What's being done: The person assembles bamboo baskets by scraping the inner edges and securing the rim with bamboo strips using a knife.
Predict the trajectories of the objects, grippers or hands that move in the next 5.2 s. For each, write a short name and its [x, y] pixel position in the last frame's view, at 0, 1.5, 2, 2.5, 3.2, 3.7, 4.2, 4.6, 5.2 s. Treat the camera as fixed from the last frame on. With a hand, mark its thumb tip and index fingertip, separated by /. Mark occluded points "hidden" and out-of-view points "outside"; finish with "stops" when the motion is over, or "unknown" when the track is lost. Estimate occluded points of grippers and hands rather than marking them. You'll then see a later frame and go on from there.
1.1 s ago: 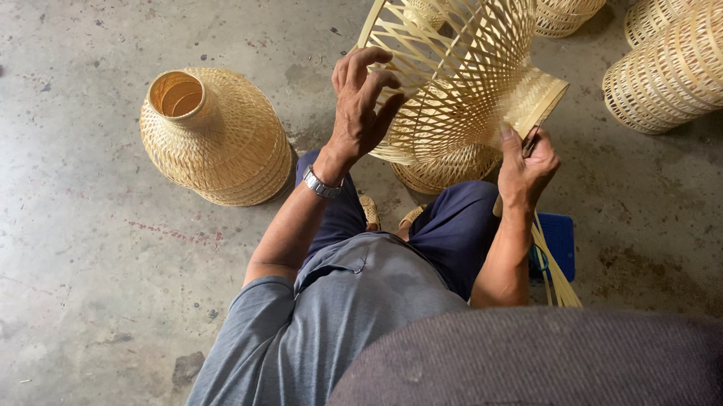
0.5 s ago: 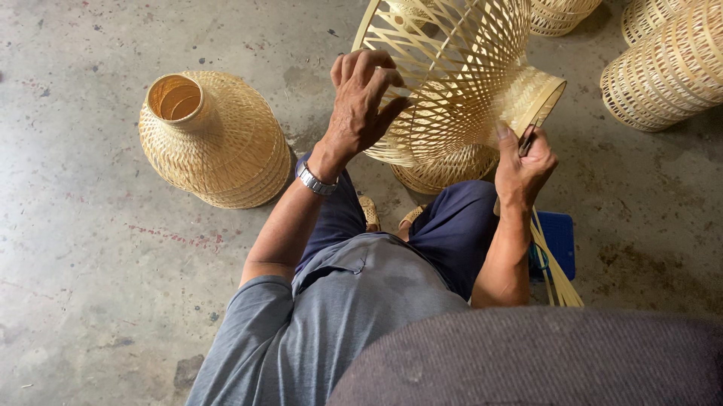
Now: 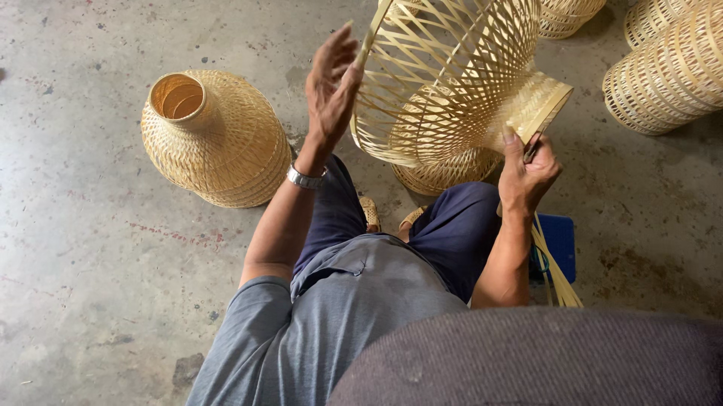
small dark knife: [531, 148] [524, 153] [521, 163] [515, 168] [525, 165] [518, 166] [523, 169] [516, 172] [513, 169]
left hand: [358, 66]/[349, 34] [354, 71]/[362, 63] [354, 67]/[366, 61] [357, 66]/[365, 62] [362, 74]/[377, 49] [358, 78]/[372, 65] [364, 81]/[376, 58] [361, 74]/[376, 61] [373, 81]/[362, 52]
right hand: [511, 130]/[522, 161] [503, 134]/[513, 158] [504, 141]/[513, 167] [496, 145]/[507, 168] [507, 142]/[517, 172] [499, 146]/[508, 170] [505, 146]/[515, 175] [499, 149]/[510, 178] [496, 149]/[504, 170]

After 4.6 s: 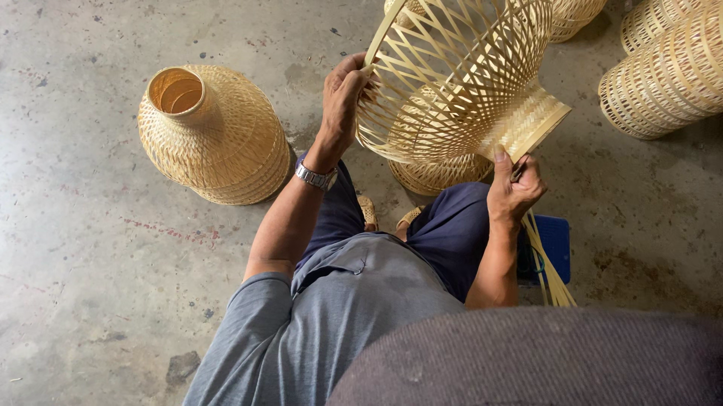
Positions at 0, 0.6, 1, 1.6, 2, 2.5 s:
small dark knife: [517, 171] [515, 169] [515, 166] [517, 166] [499, 169] [509, 166]
left hand: [364, 71]/[379, 59] [377, 78]/[366, 49] [411, 104]/[401, 80] [367, 63]/[354, 38] [371, 67]/[362, 52] [357, 73]/[363, 62]
right hand: [501, 149]/[511, 178] [498, 148]/[506, 170] [499, 145]/[508, 166] [500, 144]/[509, 160] [482, 148]/[494, 157] [490, 146]/[500, 169]

